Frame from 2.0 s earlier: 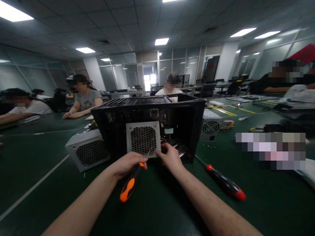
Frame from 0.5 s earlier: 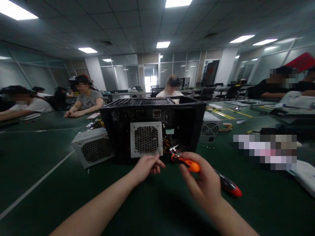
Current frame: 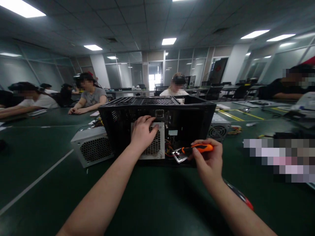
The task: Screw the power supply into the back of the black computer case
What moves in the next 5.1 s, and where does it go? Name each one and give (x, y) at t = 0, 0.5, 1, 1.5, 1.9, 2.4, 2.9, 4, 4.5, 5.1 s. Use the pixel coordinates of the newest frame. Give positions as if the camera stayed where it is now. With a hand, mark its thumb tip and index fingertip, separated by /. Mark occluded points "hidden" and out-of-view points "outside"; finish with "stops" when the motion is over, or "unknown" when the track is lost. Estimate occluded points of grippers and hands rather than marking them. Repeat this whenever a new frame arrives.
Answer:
orange and black screwdriver: (191, 150) (182, 158) (179, 159) (179, 159) (177, 160) (178, 159) (174, 163) (177, 161) (175, 160) (173, 163)
right hand: (193, 148)/(202, 143) (183, 164)/(188, 156) (180, 165)/(184, 158) (181, 164)/(185, 157) (180, 166)/(181, 160) (180, 165)/(180, 160) (179, 174)/(171, 170) (181, 167)/(178, 161) (179, 166)/(176, 160) (176, 170)/(171, 164)

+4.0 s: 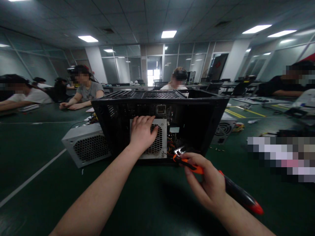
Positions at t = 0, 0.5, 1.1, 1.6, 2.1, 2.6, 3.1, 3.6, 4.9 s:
orange and black screwdriver: (184, 163) (182, 161) (180, 165) (180, 163) (184, 162) (187, 162) (190, 159) (186, 159) (185, 166)
right hand: (188, 169)/(186, 163) (186, 168)/(183, 161) (183, 173)/(178, 167) (185, 170)/(179, 162) (185, 166)/(186, 160) (185, 161)/(187, 157) (189, 154)/(193, 161) (186, 160)/(188, 155) (185, 169)/(185, 161)

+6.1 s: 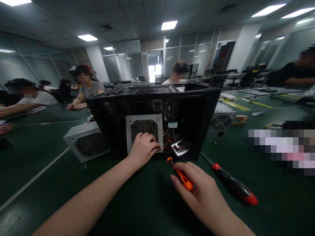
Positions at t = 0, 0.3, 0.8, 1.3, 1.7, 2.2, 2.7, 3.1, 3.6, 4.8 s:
orange and black screwdriver: (176, 169) (176, 168) (175, 168) (183, 167) (183, 166) (181, 165) (181, 165) (180, 164) (178, 166) (181, 164)
left hand: (158, 147)/(159, 147) (157, 147)/(157, 147) (158, 148)/(158, 147) (158, 147)/(156, 149) (158, 148)/(156, 150) (156, 148)/(155, 149) (155, 149)/(158, 147) (153, 152)/(158, 148) stops
right hand: (175, 175)/(172, 169) (176, 174)/(173, 168) (175, 174)/(172, 168) (185, 171)/(182, 166) (185, 169)/(181, 164) (183, 168)/(179, 164) (182, 167)/(178, 164) (181, 167)/(177, 164) (180, 169)/(175, 165) (181, 167)/(178, 163)

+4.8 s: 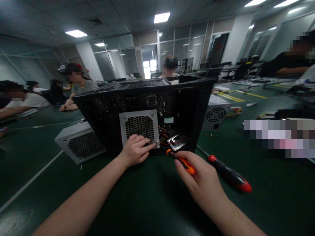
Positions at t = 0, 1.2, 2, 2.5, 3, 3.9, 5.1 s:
orange and black screwdriver: (177, 158) (176, 158) (176, 158) (173, 144) (162, 157) (167, 150) (163, 153)
left hand: (149, 149)/(155, 144) (148, 149)/(154, 145) (147, 138)/(151, 126) (146, 121)/(144, 109) stops
right hand: (177, 161)/(174, 158) (177, 161)/(173, 157) (177, 160)/(174, 159) (171, 142)/(174, 145) (160, 155)/(161, 161) (165, 149)/(167, 133) (160, 155)/(160, 152)

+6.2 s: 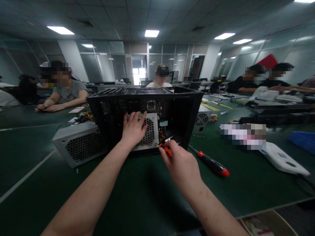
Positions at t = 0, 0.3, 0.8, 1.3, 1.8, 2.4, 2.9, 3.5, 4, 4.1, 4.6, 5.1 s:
orange and black screwdriver: (166, 149) (168, 149) (165, 151) (167, 151) (171, 147) (166, 148) (168, 149) (171, 149) (170, 146) (170, 147) (169, 145) (174, 141)
right hand: (163, 148)/(165, 149) (165, 146)/(168, 147) (167, 156)/(163, 147) (172, 156)/(167, 150) (172, 145)/(172, 144) (182, 156)/(164, 149) (171, 152)/(164, 146) (169, 152)/(171, 151) (177, 152)/(168, 148) (177, 153)/(169, 150) (168, 150)/(166, 147) (172, 138)/(173, 141)

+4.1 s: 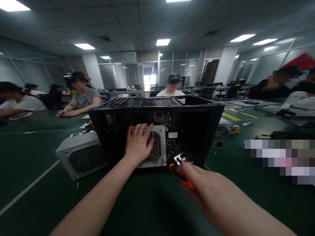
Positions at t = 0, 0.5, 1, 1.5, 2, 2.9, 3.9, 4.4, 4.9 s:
orange and black screwdriver: (180, 174) (177, 172) (185, 167) (182, 174) (181, 174) (179, 175) (226, 170) (263, 192) (286, 205)
left hand: (153, 137)/(153, 125) (153, 137)/(153, 125) (153, 138)/(152, 125) (152, 138)/(152, 125) (152, 138)/(152, 125) (153, 137)/(152, 125) (153, 138)/(152, 125) (153, 137)/(152, 125) (181, 169)/(177, 169)
right hand: (188, 184)/(177, 179) (176, 181)/(174, 174) (182, 164)/(184, 167) (185, 181)/(176, 177) (188, 178)/(177, 171) (189, 185)/(173, 174) (224, 163)/(220, 162) unknown

